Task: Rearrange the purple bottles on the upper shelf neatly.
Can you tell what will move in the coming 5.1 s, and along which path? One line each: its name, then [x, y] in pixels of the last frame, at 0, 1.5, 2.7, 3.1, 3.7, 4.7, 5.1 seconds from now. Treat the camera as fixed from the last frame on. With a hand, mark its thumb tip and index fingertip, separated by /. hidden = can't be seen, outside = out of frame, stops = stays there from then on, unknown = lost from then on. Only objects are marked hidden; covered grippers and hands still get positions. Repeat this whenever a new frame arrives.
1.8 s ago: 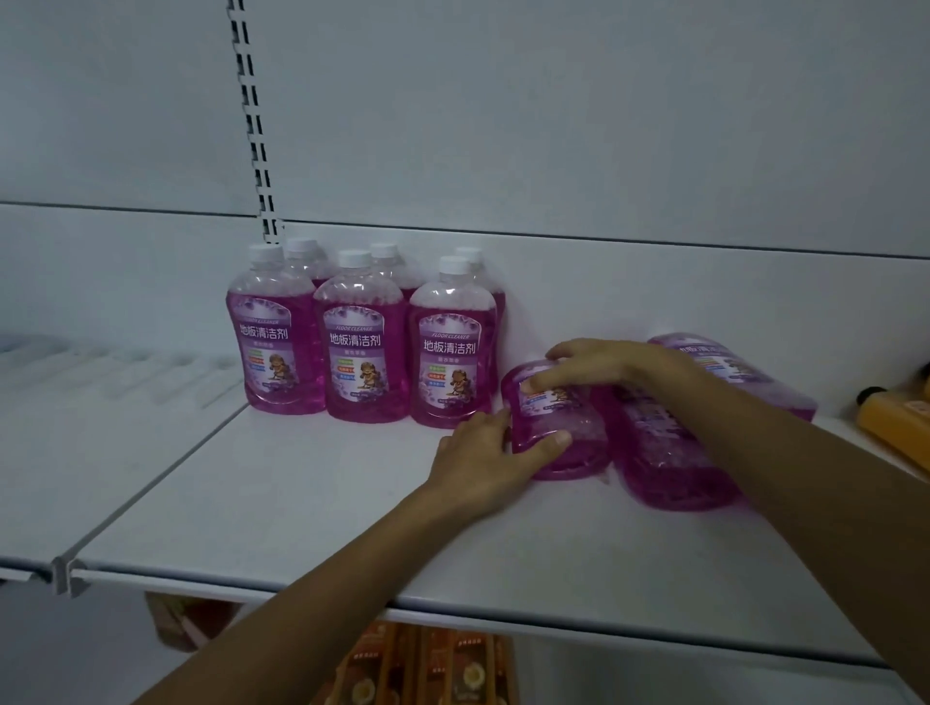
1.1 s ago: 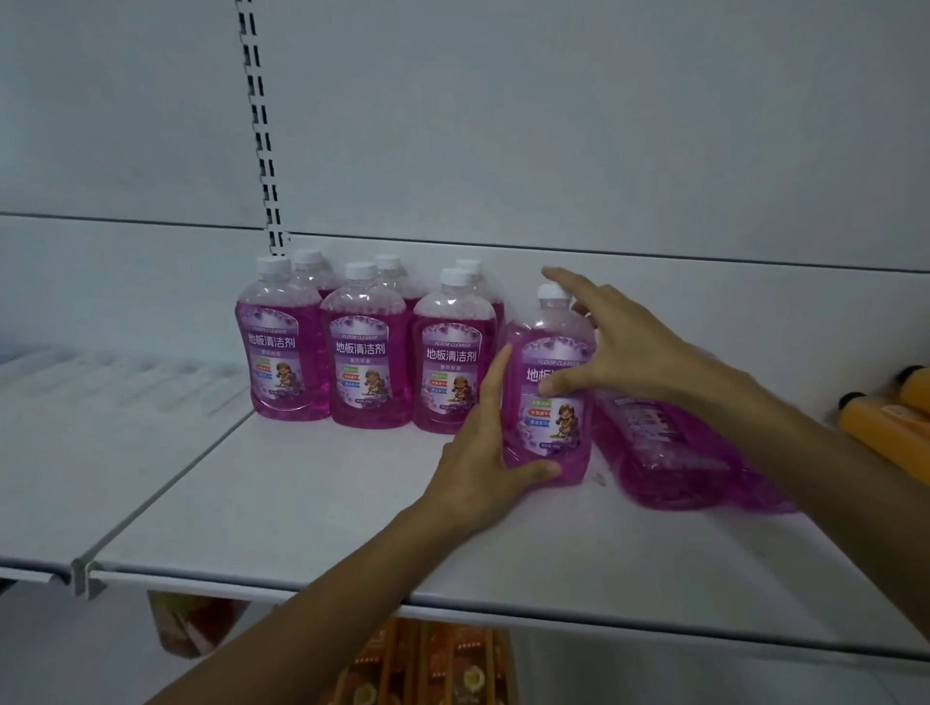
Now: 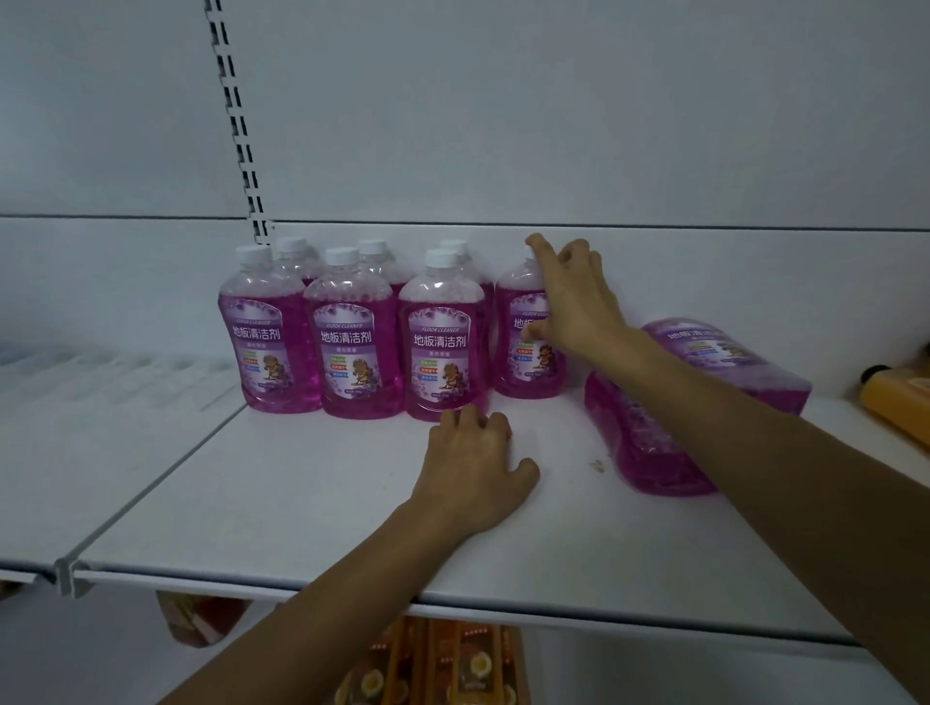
purple floor cleaner bottle: [529, 329] [549, 274] stops
purple floor cleaner bottle: [727, 366] [696, 301] [534, 352] [534, 345] stops
purple floor cleaner bottle: [647, 439] [647, 439] [647, 439] [647, 439] [652, 428] [653, 377] [636, 346]
left hand: [530, 452]/[502, 424] [748, 365]/[655, 291] [522, 462]/[487, 448] [524, 461]/[497, 443] [680, 433]/[629, 447] [658, 449]/[600, 348] [633, 450]/[590, 433]
right hand: [522, 333]/[529, 236] [656, 253]/[712, 203] [522, 349]/[533, 244] [525, 347]/[544, 240] [617, 348]/[636, 332] [646, 374]/[658, 257] [624, 351]/[637, 245]

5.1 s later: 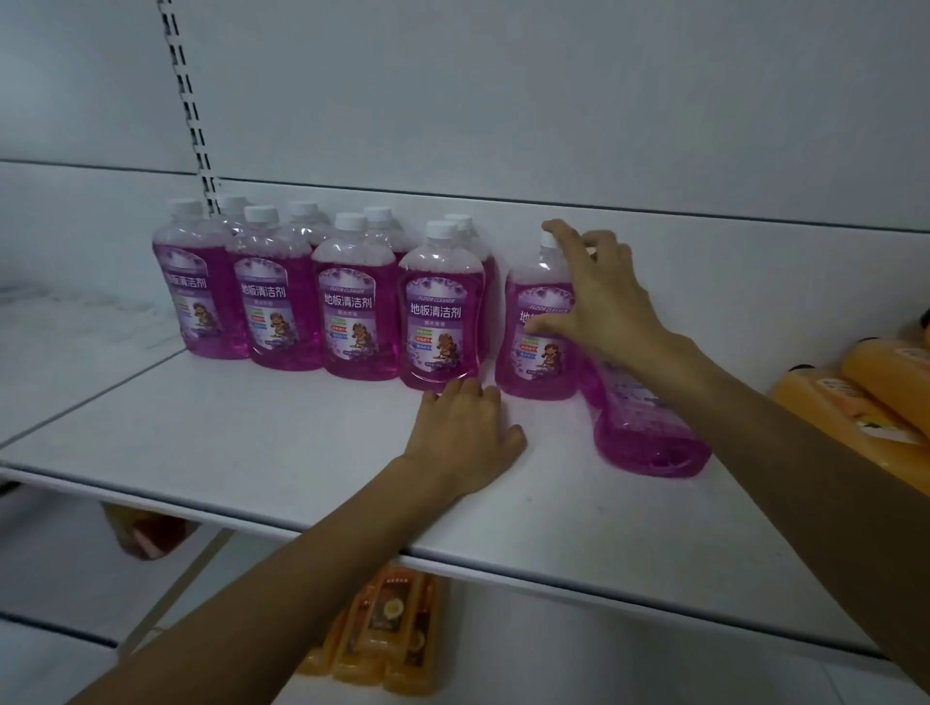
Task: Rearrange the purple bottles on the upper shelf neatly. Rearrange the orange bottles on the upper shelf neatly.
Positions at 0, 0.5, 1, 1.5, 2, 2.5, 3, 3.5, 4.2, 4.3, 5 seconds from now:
purple floor cleaner bottle: [541, 323] [530, 305] [549, 305] stops
purple floor cleaner bottle: [647, 426] [647, 426] [636, 414] [617, 371] [529, 348] [525, 323] [520, 329] stops
orange bottle with black cap: [889, 375] [889, 375] [889, 375] [889, 375] [889, 375] [889, 375] [889, 375] [889, 375] outside outside outside
orange bottle with black cap: [850, 422] [850, 422] [850, 422] [850, 422] [850, 422] [850, 422] [850, 422] [850, 422] [868, 480] [858, 480] outside
left hand: [516, 420]/[487, 402] [516, 422]/[493, 396] [584, 419]/[562, 409] [647, 420]/[597, 387] [534, 433]/[498, 372] [512, 446]/[499, 416] [661, 438]/[660, 394] outside outside/[888, 373] outside/[886, 375] outside
right hand: [521, 326]/[542, 222] [511, 306]/[548, 213] [600, 354]/[622, 349] [597, 320]/[642, 282] [522, 364]/[554, 265] [514, 339]/[550, 252] [642, 315]/[673, 227] outside outside outside outside

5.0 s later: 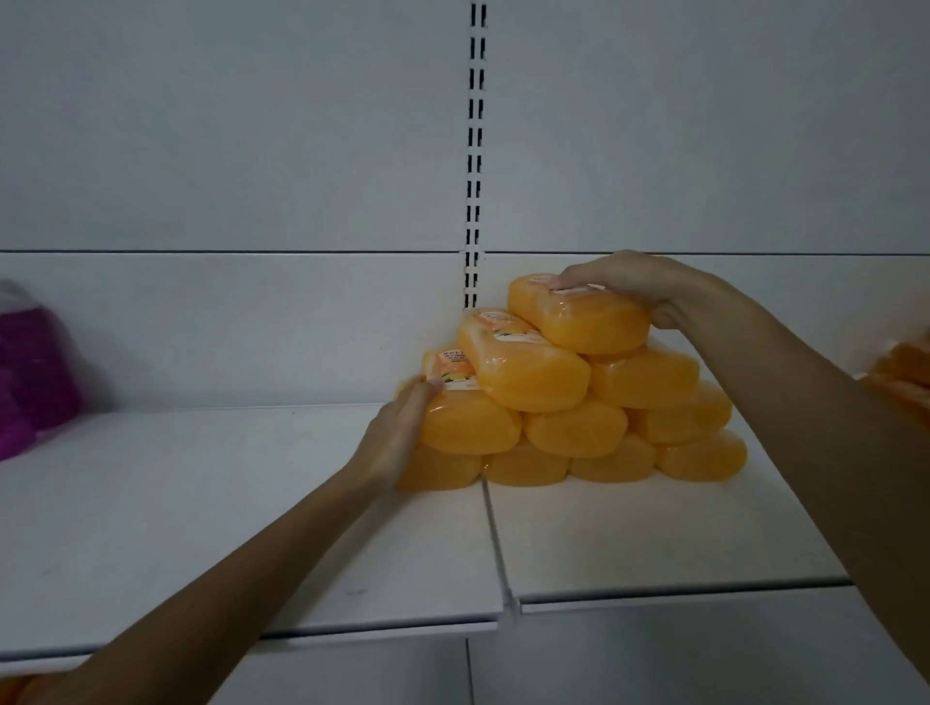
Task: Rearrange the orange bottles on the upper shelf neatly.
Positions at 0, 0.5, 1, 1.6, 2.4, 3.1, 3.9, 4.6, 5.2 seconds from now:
orange bottle with black cap: [578, 313] [589, 312] [464, 221] [274, 387] [269, 349] [281, 317] stops
orange bottle with black cap: [522, 359] [529, 367] [529, 367] [529, 367] [529, 367] [528, 363] [343, 306] [245, 388] [257, 365]
orange bottle with black cap: [642, 375] [630, 360] stops
orange bottle with black cap: [575, 429] [556, 415] stops
left hand: [432, 372]/[434, 375] [551, 288]/[545, 332] [468, 237]/[460, 231] [290, 427]/[271, 402] [272, 446]/[252, 425] [536, 334]/[494, 345] [347, 352]/[324, 306] [262, 485]/[230, 447] [259, 482]/[234, 465]
right hand: [540, 281]/[567, 272] [579, 286]/[594, 279] [473, 212]/[496, 131] [262, 388]/[247, 281] [281, 341]/[292, 242] [467, 316]/[496, 309] [295, 242]/[359, 177] [228, 386]/[225, 279] [240, 360]/[243, 266]

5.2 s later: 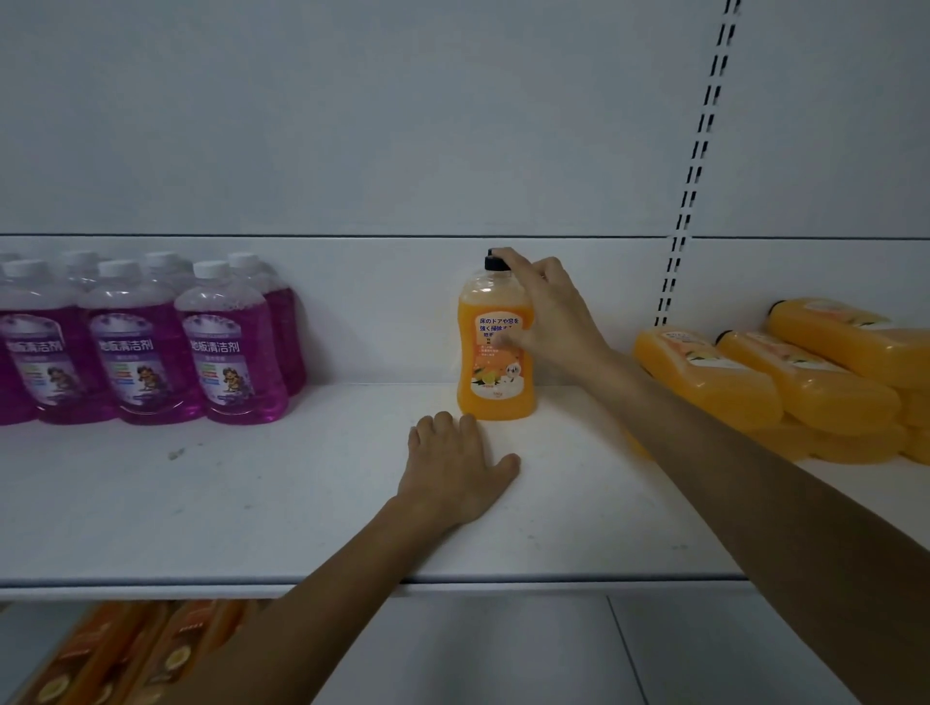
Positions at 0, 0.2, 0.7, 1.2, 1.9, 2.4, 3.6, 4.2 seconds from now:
orange bottle with black cap: [708, 376] [708, 376] [712, 382] [722, 366] [698, 301] [611, 313] [597, 292] [597, 292]
orange bottle with black cap: [636, 440] [636, 440] [636, 440] [636, 440] [636, 440] [636, 440] [655, 428] [640, 382]
left hand: [516, 448]/[471, 433] [515, 447]/[475, 427] [659, 387]/[627, 371] [726, 341]/[678, 346] [702, 324]/[641, 274] [619, 416]/[592, 374] [706, 414]/[647, 408] [667, 456]/[625, 344]
right hand: [488, 336]/[495, 248] [491, 335]/[502, 243] [638, 321]/[663, 291] [630, 327]/[649, 271] [647, 260]/[651, 185] [594, 307]/[597, 227] [622, 375]/[656, 381] [659, 389]/[650, 259]

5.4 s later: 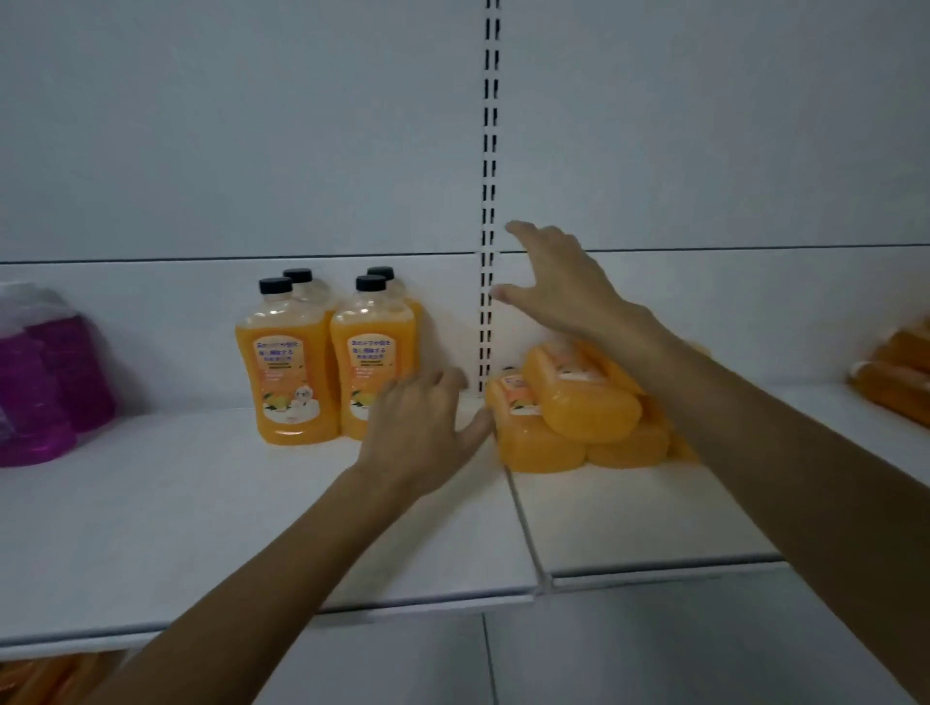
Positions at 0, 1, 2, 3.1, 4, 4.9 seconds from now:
orange bottle with black cap: [618, 366] [700, 310] [490, 364] [484, 315] stops
orange bottle with black cap: [580, 390] [580, 390] [580, 390] [580, 390] [598, 350] [477, 370]
left hand: [495, 396]/[468, 368] [643, 317]/[623, 322] [504, 432]/[462, 375] [556, 392]/[536, 392] [634, 338]/[591, 309] [472, 463]/[439, 448]
right hand: [490, 283]/[510, 217] [637, 274]/[632, 275] [470, 359]/[470, 276] [562, 289]/[579, 257] [598, 295]/[594, 297] [463, 361]/[465, 273]

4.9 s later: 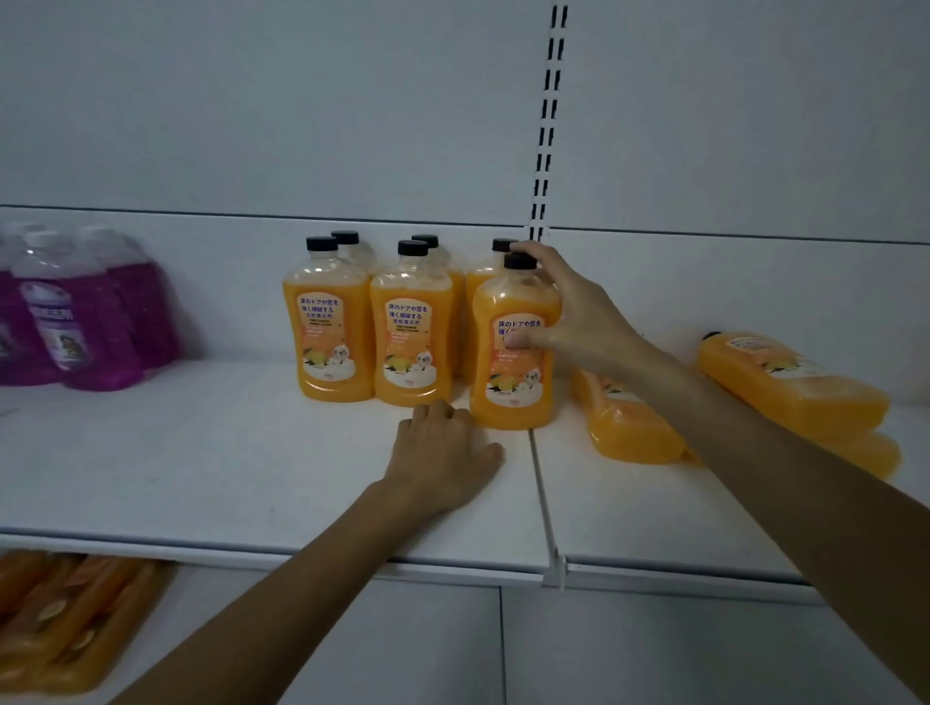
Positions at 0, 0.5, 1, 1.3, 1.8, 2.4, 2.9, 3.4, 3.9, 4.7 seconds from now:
orange bottle with black cap: [514, 346] [488, 332] stops
orange bottle with black cap: [625, 422] [625, 422] [625, 422] [625, 406] [631, 364] [619, 365] [573, 327] [585, 314] stops
orange bottle with black cap: [792, 384] [792, 384] [792, 384] [792, 384] [792, 384] [792, 384] [792, 384] [792, 384] [790, 384] [662, 369]
left hand: [499, 439]/[468, 421] [499, 438]/[470, 430] [613, 395]/[564, 390] [673, 418]/[606, 386] [647, 438]/[621, 340] [613, 461]/[564, 413] [604, 454]/[557, 425] [651, 394]/[615, 364] [799, 365]/[723, 376] [663, 416]/[619, 343]
right hand: [499, 333]/[511, 242] [472, 321]/[489, 237] [583, 333]/[605, 291] [585, 365]/[602, 361] [592, 341]/[631, 283] [605, 376]/[626, 260] [566, 332]/[580, 244] [644, 287]/[679, 215] [744, 339]/[758, 355] [629, 373]/[670, 236]

